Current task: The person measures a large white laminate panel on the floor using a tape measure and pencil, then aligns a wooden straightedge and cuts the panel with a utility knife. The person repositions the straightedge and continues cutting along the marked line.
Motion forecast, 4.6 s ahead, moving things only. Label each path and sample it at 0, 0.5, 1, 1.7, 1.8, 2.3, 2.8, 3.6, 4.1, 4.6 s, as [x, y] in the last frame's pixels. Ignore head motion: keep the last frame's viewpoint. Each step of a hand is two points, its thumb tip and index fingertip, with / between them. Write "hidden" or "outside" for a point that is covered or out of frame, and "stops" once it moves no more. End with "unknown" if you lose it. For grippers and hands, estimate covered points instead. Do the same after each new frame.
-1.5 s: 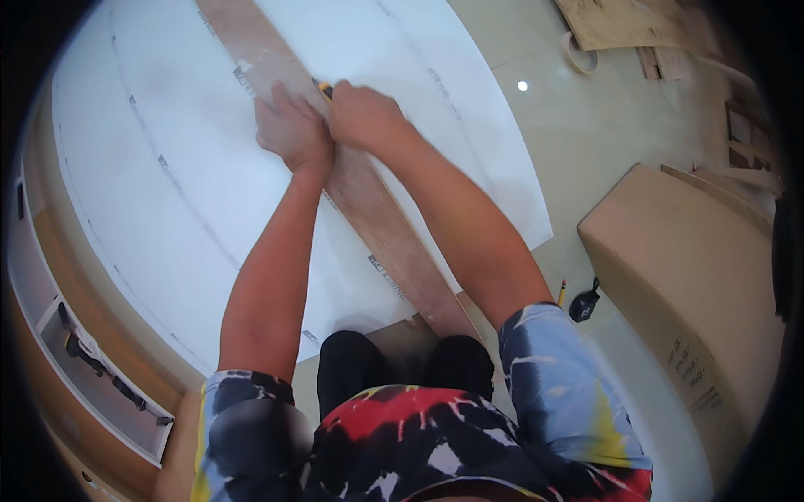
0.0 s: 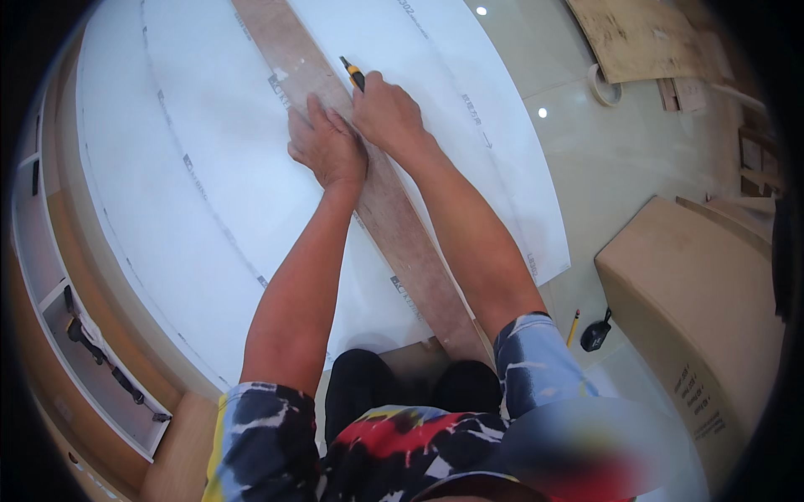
yellow and black utility knife: [356, 75] [320, 66] [351, 94] [474, 324] [479, 335] [436, 169] [333, 64] [383, 143] [483, 337] [420, 144]
right hand: [359, 100]/[373, 96] [325, 93]/[333, 81] [343, 124]/[357, 115] [473, 337]/[484, 335] [479, 347]/[489, 345] [433, 189]/[446, 192] [339, 82]/[352, 81] [392, 165]/[403, 164] [481, 347]/[492, 345] [417, 168]/[431, 172]

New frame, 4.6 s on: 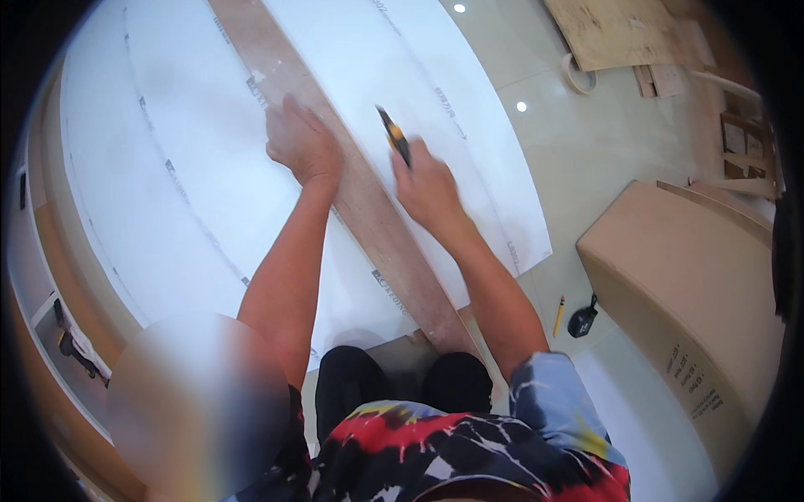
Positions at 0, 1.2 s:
yellow and black utility knife: [397, 137] [401, 206]
right hand: [395, 161]/[410, 164] [410, 227]/[420, 226]

